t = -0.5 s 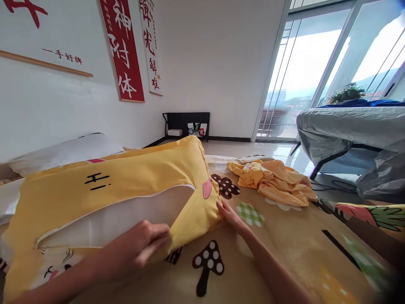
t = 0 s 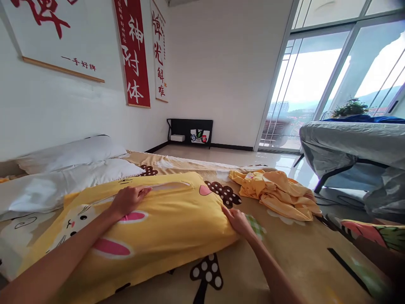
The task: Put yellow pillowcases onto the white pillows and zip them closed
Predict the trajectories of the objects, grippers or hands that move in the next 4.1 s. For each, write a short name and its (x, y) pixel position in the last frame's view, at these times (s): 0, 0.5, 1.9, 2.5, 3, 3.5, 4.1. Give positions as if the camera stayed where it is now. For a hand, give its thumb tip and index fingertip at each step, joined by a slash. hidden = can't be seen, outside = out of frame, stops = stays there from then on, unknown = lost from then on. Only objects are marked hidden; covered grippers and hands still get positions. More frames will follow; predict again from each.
pillow in yellow bunny pillowcase: (136, 224) (139, 224) (157, 195) (131, 201) (135, 179) (150, 198) (150, 199)
left hand: (150, 187)/(143, 195) (134, 193)/(128, 187) (199, 107)/(189, 119) (185, 127)/(184, 138) (256, 235)/(242, 233) (223, 249)/(211, 250) (229, 252)/(217, 255)
right hand: (221, 206)/(229, 219) (219, 207)/(225, 219) (205, 260)/(201, 249) (180, 268)/(186, 219) (162, 296)/(152, 274) unknown

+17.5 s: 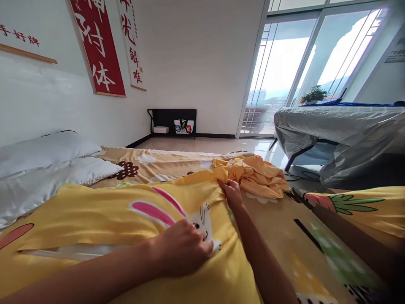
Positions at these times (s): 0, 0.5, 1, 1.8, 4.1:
pillow in yellow bunny pillowcase: (130, 236) (135, 238) (145, 233) (114, 241) (78, 222)
left hand: (202, 249)/(200, 251) (220, 180)/(214, 182) (218, 168)/(217, 170) (224, 155)/(213, 153) (178, 131)/(183, 126)
right hand: (216, 181)/(218, 184) (223, 173)/(222, 178) (224, 172)/(222, 180) (227, 181)/(221, 190) (174, 241)/(169, 231)

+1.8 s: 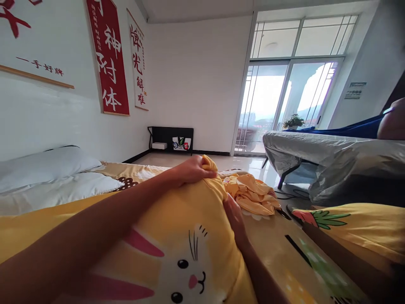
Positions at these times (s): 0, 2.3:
pillow in yellow bunny pillowcase: (136, 245) (98, 231)
left hand: (221, 175)/(212, 173) (183, 154)/(187, 149)
right hand: (223, 195)/(219, 203) (181, 248)/(177, 239)

